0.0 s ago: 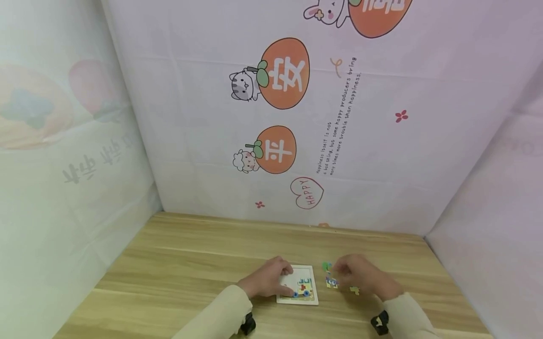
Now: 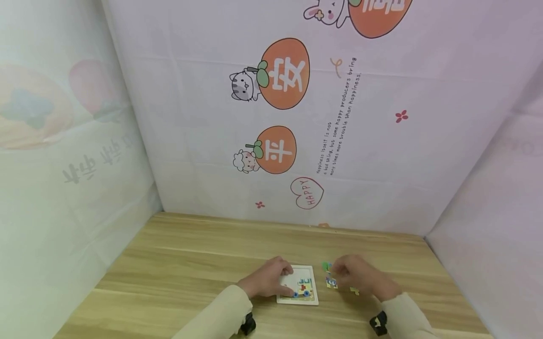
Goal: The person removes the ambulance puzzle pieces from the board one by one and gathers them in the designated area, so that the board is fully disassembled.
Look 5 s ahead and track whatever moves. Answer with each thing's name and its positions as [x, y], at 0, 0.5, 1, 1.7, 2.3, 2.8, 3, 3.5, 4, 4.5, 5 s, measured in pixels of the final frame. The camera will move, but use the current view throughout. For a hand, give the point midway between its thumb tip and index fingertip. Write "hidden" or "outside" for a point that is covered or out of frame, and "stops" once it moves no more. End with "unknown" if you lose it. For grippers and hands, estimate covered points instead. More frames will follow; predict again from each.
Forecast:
ambulance puzzle piece with teal windows: [305, 283] [305, 283] [305, 283] [305, 282] [305, 281] [330, 276] [346, 278] [376, 288] stops
left hand: [299, 284] [299, 284] [299, 284] [312, 286] [312, 287] [312, 286] [311, 286] [312, 286] [313, 286] [313, 286] [300, 280]
right hand: [339, 281] [316, 283] [312, 285] [313, 287] [312, 280] [335, 273] [349, 276] [381, 287] [381, 283] [379, 280] [345, 283]

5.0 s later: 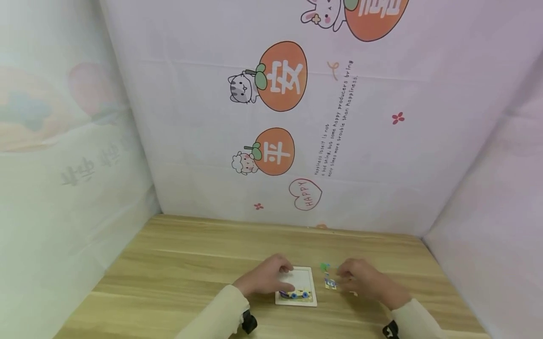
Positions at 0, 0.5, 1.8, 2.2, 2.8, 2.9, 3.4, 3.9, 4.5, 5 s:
yellow corner puzzle piece with blue stripe: [284, 295] [284, 295] [284, 293] [286, 291] [318, 292] [323, 292] [335, 300] stops
left hand: [299, 281] [287, 290] stops
right hand: [343, 284] [298, 290] [289, 289] [291, 286] [322, 283] [328, 283] [340, 292] [339, 294] [329, 291] [308, 295]

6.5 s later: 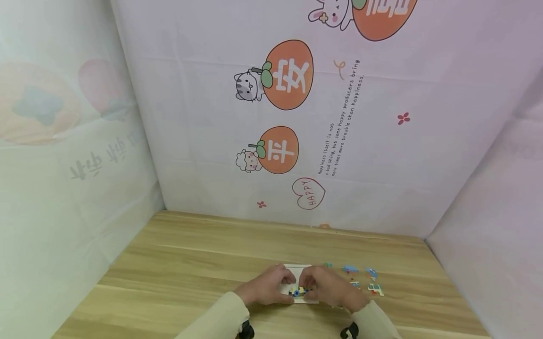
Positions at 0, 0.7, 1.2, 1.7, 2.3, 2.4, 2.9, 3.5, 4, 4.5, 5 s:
yellow edge puzzle piece with blue wheel: [296, 293] [306, 289] [346, 289] [361, 302] [357, 303] stops
yellow corner puzzle piece with blue wheel: [308, 293] [308, 293] [308, 293] [308, 293] [308, 293] [308, 293] [308, 293] [308, 293] [308, 292] [309, 291] [330, 291]
right hand: [308, 295] [318, 286] [356, 287] [370, 300] [368, 301] [368, 300] [347, 297] [314, 292] [313, 292] [315, 288] [335, 285]

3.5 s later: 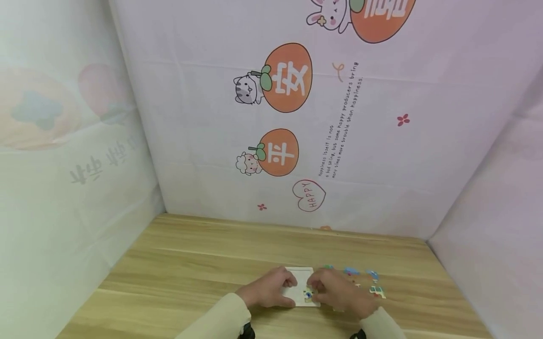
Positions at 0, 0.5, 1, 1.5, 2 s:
yellow corner puzzle piece with blue wheel: [308, 296] [309, 295] [310, 295] [332, 294] [365, 294]
right hand: [315, 296] [314, 296] [316, 291] [336, 288] [370, 288]

